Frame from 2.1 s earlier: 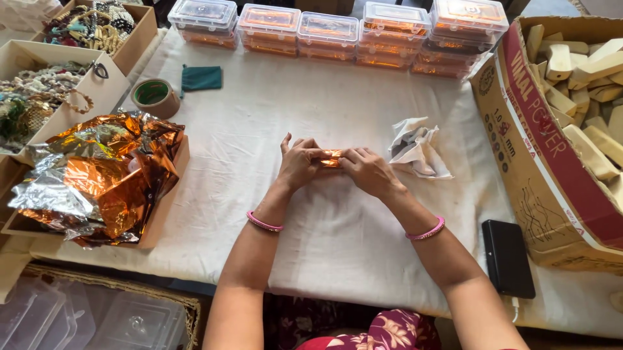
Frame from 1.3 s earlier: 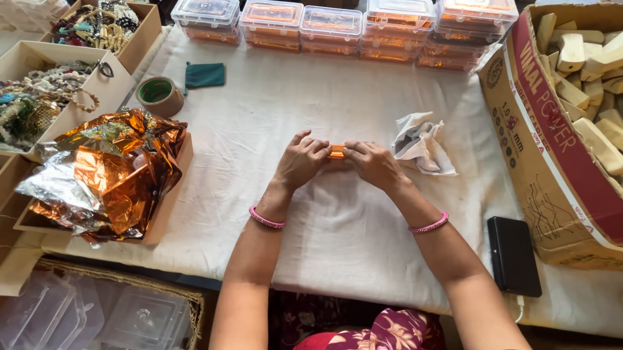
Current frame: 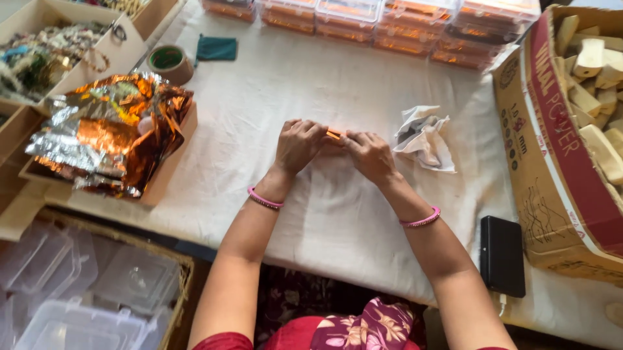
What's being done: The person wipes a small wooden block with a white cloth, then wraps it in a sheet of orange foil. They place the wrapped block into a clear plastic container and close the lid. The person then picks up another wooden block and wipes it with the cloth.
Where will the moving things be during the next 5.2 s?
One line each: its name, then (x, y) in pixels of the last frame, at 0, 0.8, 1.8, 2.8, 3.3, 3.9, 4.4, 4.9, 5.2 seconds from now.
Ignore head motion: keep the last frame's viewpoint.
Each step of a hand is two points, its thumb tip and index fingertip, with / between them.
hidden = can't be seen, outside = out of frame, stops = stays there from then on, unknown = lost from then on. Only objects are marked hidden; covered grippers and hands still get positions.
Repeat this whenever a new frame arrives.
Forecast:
orange foil-wrapped block: (333, 135) (320, 137) (344, 124) (394, 111) (375, 108) (351, 119) (352, 128) (357, 132) (349, 128)
clear plastic container with hinged lid: hidden hidden (184, 131) (348, 120) (352, 128) (357, 136) (358, 136) (359, 140) (356, 136)
left hand: (328, 137)/(324, 129) (66, 271)/(11, 275) (206, 159)/(206, 152) (330, 121)/(305, 87) (339, 152)/(325, 89) (336, 164)/(319, 94) (338, 167)/(328, 94) (356, 140)/(352, 121) (345, 138)/(347, 122)
right hand: (349, 145)/(343, 137) (354, 136)/(348, 133) (362, 129)/(363, 120) (409, 120)/(409, 106) (396, 114)/(391, 103) (376, 122)/(372, 110) (369, 128)/(364, 118) (371, 130)/(364, 120) (366, 129)/(362, 119)

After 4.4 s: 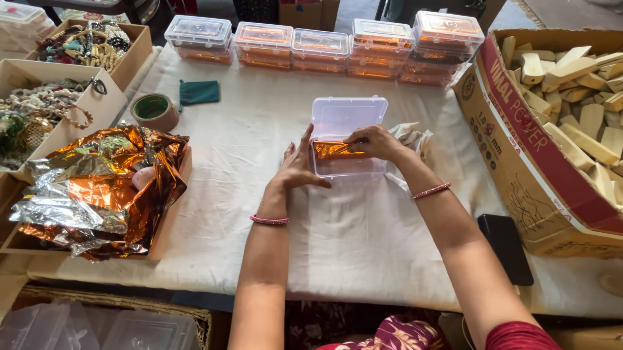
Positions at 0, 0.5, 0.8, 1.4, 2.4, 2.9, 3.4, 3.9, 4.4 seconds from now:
orange foil-wrapped block: (342, 150) (347, 153) (339, 151) (338, 150) (348, 145) (366, 98) (372, 86) (365, 84) (365, 84)
clear plastic container with hinged lid: (349, 157) (349, 161) (346, 157) (345, 159) (348, 154) (367, 102) (379, 87) (365, 88) (365, 88)
left hand: (329, 188)/(310, 123) (343, 161)/(336, 145) (331, 161)/(331, 146) (330, 164)/(329, 147) (325, 157)/(321, 142) (326, 158)/(318, 150) (326, 156)/(320, 148) (322, 151)/(314, 141) (314, 160)/(305, 145)
right hand: (352, 149)/(345, 141) (354, 151)/(346, 143) (349, 151)/(344, 142) (351, 156)/(344, 140) (347, 178)/(345, 168) (362, 118)/(360, 114) (386, 90)/(382, 80) outside (582, 82)/(585, 92)

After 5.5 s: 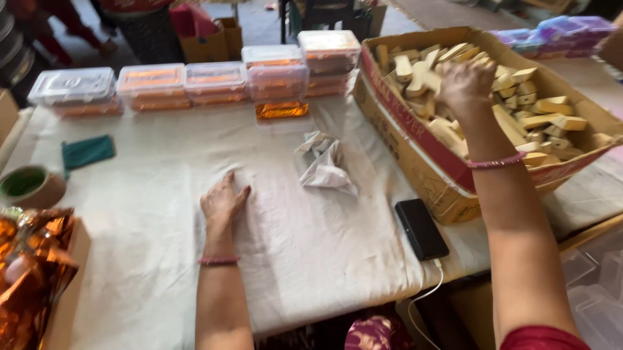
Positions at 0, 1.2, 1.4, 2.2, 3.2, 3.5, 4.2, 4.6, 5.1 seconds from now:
white cloth: (324, 164) (278, 146) (243, 163) (246, 176) (248, 157) (261, 154) (278, 148) (258, 166) (284, 151)
small pale wooden block: hidden (261, 169) (233, 153) (239, 180) (241, 173) (240, 157) (266, 176) (250, 161) (269, 173)
left hand: (247, 189)/(228, 174) (277, 193)/(251, 150) (239, 154)/(227, 136) (222, 157)/(253, 149) (224, 149)/(255, 146) (238, 157)/(234, 138) (259, 158)/(267, 153) (236, 151)/(259, 145) (271, 167)/(274, 151)
right hand: (420, 109)/(433, 90) (278, 163)/(273, 153) (259, 182)/(250, 166) (255, 192)/(247, 170) (259, 180)/(245, 173) (281, 164)/(268, 151) (276, 166)/(271, 152) (265, 184)/(254, 173) (289, 156)/(289, 143)

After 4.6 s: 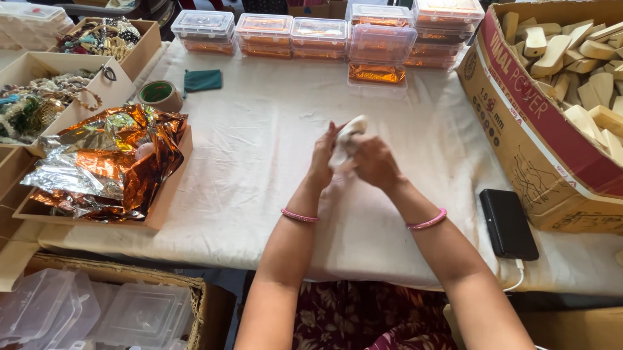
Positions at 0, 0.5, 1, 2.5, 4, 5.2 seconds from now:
white cloth: (348, 140) (375, 130) (367, 140) (395, 127) (372, 133) (369, 132)
small pale wooden block: (339, 136) (355, 151) (354, 156) (356, 137) (306, 149) (306, 149)
small pale wooden block: (334, 133) (334, 133) (334, 133) (334, 133) (350, 148) (358, 162)
left hand: (328, 123)/(350, 122) (359, 144)/(363, 131) (348, 133)/(358, 127) (348, 131)/(356, 117) (345, 148)/(347, 142) (365, 142)/(372, 144)
right hand: (349, 160)/(342, 146) (379, 137)/(382, 123) (352, 153)/(369, 117) (407, 122)/(415, 108) (372, 146)/(363, 132) (372, 129)/(370, 126)

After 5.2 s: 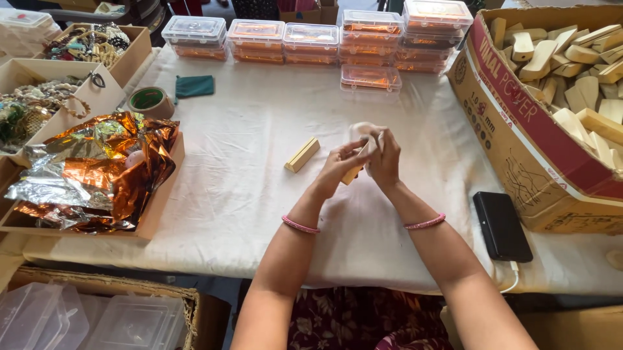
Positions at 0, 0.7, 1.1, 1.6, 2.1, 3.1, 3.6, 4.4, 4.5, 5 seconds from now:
white cloth: (364, 139) (382, 133) (374, 142) (382, 135) (377, 134) (342, 186) (343, 147) (373, 160) (380, 159) (344, 183)
small pale wooden block: (353, 169) (351, 154) (353, 171) (349, 171) (347, 168) (339, 143) (321, 146) (354, 172) (337, 154) (328, 154)
left hand: (361, 149)/(368, 151) (357, 148)/(352, 131) (356, 154)/(367, 156) (338, 140)/(354, 138) (332, 139)/(352, 137) (331, 138)/(333, 126) (320, 138)/(312, 124) (360, 156)/(368, 143) (331, 141)/(336, 128) (318, 142)/(316, 134)
right hand: (367, 136)/(365, 133) (390, 127)/(389, 120) (374, 141)/(370, 138) (358, 148)/(355, 133) (353, 144)/(353, 143) (341, 151)/(341, 141) (339, 165)/(326, 156) (379, 135)/(376, 123) (387, 134)/(386, 123) (336, 156)/(340, 144)

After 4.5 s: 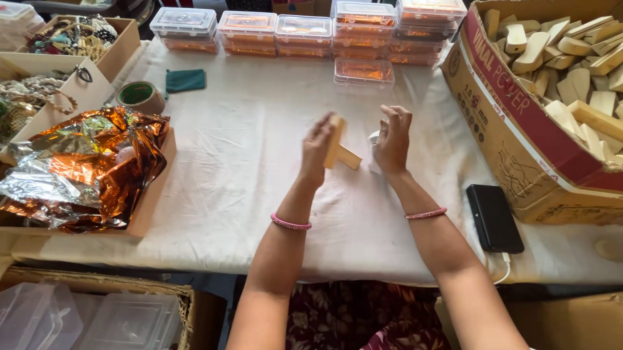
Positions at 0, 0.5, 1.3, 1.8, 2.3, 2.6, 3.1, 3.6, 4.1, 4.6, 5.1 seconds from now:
white cloth: (377, 145) (341, 169) (364, 136) (370, 141) (361, 138) (342, 131) (375, 145) (337, 148) (337, 143) (332, 156) (337, 136)
small pale wooden block: (334, 141) (324, 141) (331, 135) (335, 132) (343, 162) (341, 153) (337, 138) (340, 135) (342, 131) (345, 128) hidden
left hand: (328, 128)/(333, 115) (315, 129)/(312, 122) (333, 145)/(342, 130) (341, 135)/(333, 124) (344, 136)/(354, 130) (353, 137)/(361, 136) (331, 125)/(339, 115) (343, 147)/(350, 140) (340, 137)/(350, 126) (332, 130)/(344, 116) (336, 130)/(346, 117)
right hand: (383, 120)/(382, 109) (333, 143)/(336, 131) (319, 160)/(320, 127) (371, 128)/(384, 117) (349, 139)/(355, 132) (348, 139)/(352, 115) (376, 121)/(397, 104) (333, 149)/(332, 134) (331, 151)/(337, 141) (320, 161)/(317, 142) (330, 156)/(333, 130)

